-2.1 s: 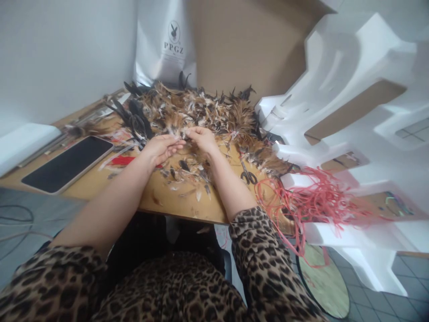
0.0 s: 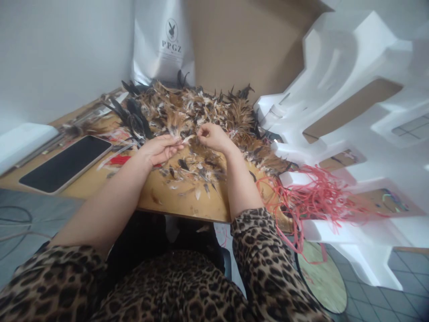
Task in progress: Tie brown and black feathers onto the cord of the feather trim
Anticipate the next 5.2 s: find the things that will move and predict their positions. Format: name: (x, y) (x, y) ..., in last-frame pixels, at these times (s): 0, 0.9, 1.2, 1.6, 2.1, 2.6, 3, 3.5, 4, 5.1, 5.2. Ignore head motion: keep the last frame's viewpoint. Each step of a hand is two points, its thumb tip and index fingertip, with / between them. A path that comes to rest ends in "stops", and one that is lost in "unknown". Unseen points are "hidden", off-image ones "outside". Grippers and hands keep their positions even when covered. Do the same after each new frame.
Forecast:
right hand: (201, 138)/(198, 138) (181, 131)/(185, 139) (181, 128)/(186, 134) (179, 131)/(183, 136) (185, 132)/(187, 137) (201, 143)/(197, 142) (197, 137)/(196, 139) (189, 125)/(194, 131) (181, 130)/(186, 137) (190, 132)/(191, 136) (199, 133)/(198, 136)

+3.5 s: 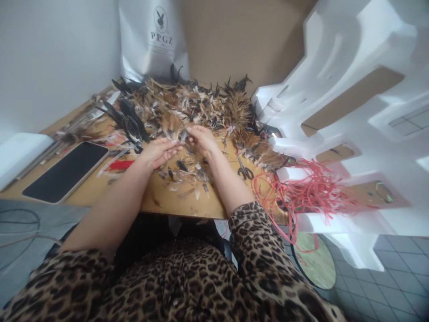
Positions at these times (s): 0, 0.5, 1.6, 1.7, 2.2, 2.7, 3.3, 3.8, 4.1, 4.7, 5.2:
right hand: (184, 127)/(190, 132) (177, 133)/(183, 138) (186, 134)/(187, 137) (196, 134)/(195, 136) (202, 143)/(198, 145) (196, 138)/(196, 139) (178, 136)/(179, 136) (177, 134)/(178, 136) (177, 137)/(179, 138) (177, 136)/(180, 139) (174, 146)/(173, 138)

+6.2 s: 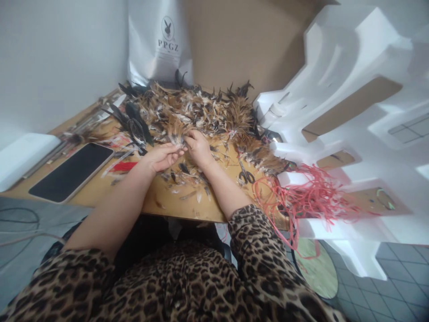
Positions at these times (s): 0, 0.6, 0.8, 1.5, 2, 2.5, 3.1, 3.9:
bunch of brown feathers: (177, 132) (171, 125) (175, 128) (173, 126) (176, 128) (171, 126) (172, 127) (176, 128)
left hand: (181, 148)/(183, 146) (176, 139)/(176, 140) (180, 142)/(180, 143) stops
right hand: (184, 141)/(181, 140) (184, 133)/(184, 141) (180, 135)/(182, 140) (179, 137)/(180, 138) (179, 140)/(180, 141) (212, 140)/(210, 141) (210, 149)/(210, 148) (187, 140)/(191, 140)

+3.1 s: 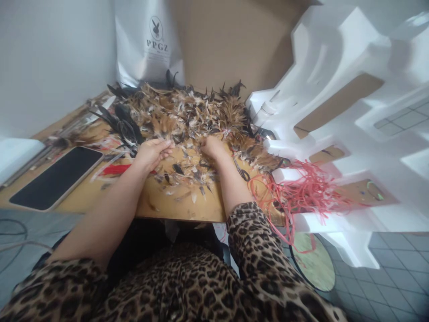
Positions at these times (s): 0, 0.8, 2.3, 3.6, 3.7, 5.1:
left hand: (171, 143)/(172, 145) (172, 144)/(173, 145) (172, 145)/(172, 146) (174, 146)/(173, 147) (175, 146)/(174, 147) (178, 150)/(178, 152)
right hand: (204, 149)/(204, 148) (180, 140)/(184, 140) (174, 139)/(177, 141) (173, 141)/(178, 144) (173, 141)/(178, 144) (170, 143)/(178, 148)

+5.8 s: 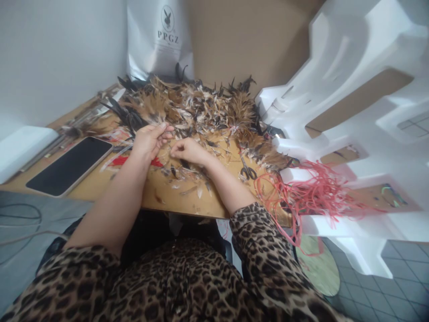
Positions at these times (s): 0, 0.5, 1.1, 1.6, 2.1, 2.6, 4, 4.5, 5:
bunch of brown feathers: (158, 108) (156, 108) (155, 110) (153, 112) (154, 111) (149, 108) (163, 117) (165, 116) (170, 118)
short red string: hidden hidden hidden hidden hidden (160, 155) (186, 133) (182, 129) (183, 130)
small bundle of red strings: (121, 161) (121, 161) (121, 161) (157, 158) (157, 164) (123, 168) stops
left hand: (166, 124)/(167, 125) (166, 124)/(168, 126) (165, 125)/(166, 126) (165, 128)/(166, 128) (165, 125)/(165, 126) (164, 122)/(165, 123) (163, 132)/(164, 138) (174, 131)/(176, 131) (175, 135)/(177, 133)
right hand: (172, 154)/(171, 155) (162, 159)/(162, 162) (163, 159)/(163, 160) (171, 150)/(169, 152) (168, 157)/(166, 157) (167, 153)/(165, 154) (191, 130)/(191, 131) (186, 126)/(187, 127) (190, 123)/(193, 126)

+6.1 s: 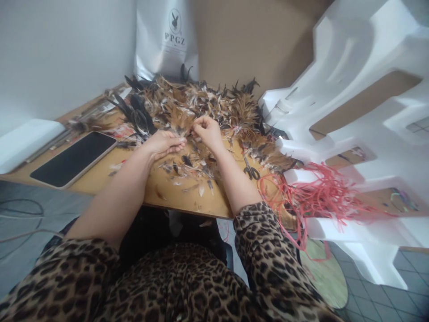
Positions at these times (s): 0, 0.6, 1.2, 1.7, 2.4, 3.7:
bunch of brown feathers: (180, 122) (181, 127) (183, 133) (183, 133) (180, 123) (185, 127)
left hand: (186, 140)/(184, 141) (191, 148)/(185, 150) (195, 154)/(190, 158) (196, 157)/(191, 159) (179, 131)/(179, 135) (185, 141)/(185, 145)
right hand: (194, 126)/(193, 125) (188, 130)/(189, 135) (191, 138)/(189, 143) (191, 139)/(189, 142) (183, 137)/(182, 142) (185, 138)/(187, 142)

